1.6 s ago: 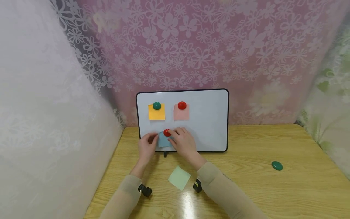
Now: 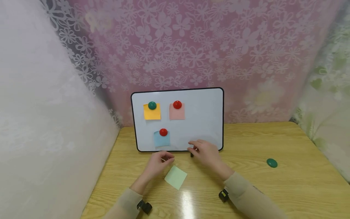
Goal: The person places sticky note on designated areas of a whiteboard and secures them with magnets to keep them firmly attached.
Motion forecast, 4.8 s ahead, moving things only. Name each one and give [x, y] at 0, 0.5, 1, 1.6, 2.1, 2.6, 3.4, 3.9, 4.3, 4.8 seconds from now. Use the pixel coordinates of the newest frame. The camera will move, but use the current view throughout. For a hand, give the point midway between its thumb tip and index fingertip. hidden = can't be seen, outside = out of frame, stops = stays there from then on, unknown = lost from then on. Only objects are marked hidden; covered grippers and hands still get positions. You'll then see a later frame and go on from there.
left hand: [178, 158] [179, 162] [179, 165] [179, 165] [179, 166] [177, 168] stops
right hand: [192, 146] [199, 147] [211, 148] [230, 150] [245, 153] [263, 157] [274, 162] stops

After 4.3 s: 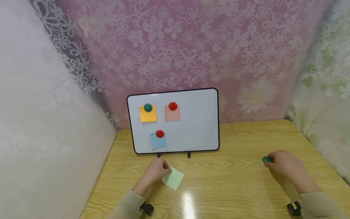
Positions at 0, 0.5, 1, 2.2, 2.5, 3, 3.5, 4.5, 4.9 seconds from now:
light green sticky note: [173, 178] [173, 178] [173, 178] [173, 178] [173, 177] [172, 177] [172, 176] [175, 173] [177, 169]
round green magnet: [268, 160] [268, 160] [268, 160] [268, 159] [268, 160] [267, 160] [267, 160] [256, 157] [249, 156]
right hand: [268, 161] [269, 161] [269, 161] [268, 161] [268, 160] [268, 161] [268, 160] [258, 156] [250, 156]

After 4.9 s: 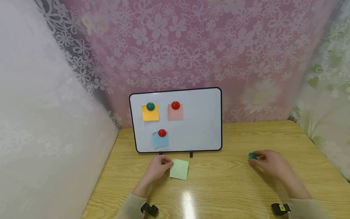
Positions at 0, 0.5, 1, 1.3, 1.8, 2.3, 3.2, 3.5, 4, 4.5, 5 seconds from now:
light green sticky note: [179, 169] [180, 167] [181, 165] [181, 163] [183, 162] [184, 162] [187, 155] [188, 153] [189, 151] [189, 149] [188, 146]
round green magnet: [253, 156] [245, 156] [239, 156] [234, 156] [226, 155] [219, 156] [209, 154] [204, 154] [198, 153] [195, 149] [194, 145]
left hand: [176, 163] [177, 161] [177, 160] [178, 159] [180, 157] [181, 157] [184, 152] [184, 150] [186, 148] [186, 145] [185, 143]
right hand: [254, 156] [246, 156] [241, 157] [236, 156] [228, 155] [221, 156] [211, 154] [207, 154] [201, 154] [198, 149] [196, 146]

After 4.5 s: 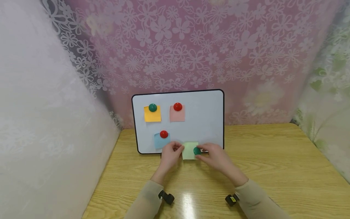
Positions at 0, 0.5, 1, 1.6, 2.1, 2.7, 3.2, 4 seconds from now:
light green sticky note: [190, 151] [189, 148] [190, 147] [189, 144] [189, 143] stops
round green magnet: [197, 151] [195, 147] [193, 145] [193, 141] [193, 139] [192, 136] stops
left hand: [187, 147] [187, 145] [186, 143] [187, 141] [187, 139] stops
right hand: [199, 151] [198, 148] [196, 146] [196, 142] [196, 140] [195, 137] stops

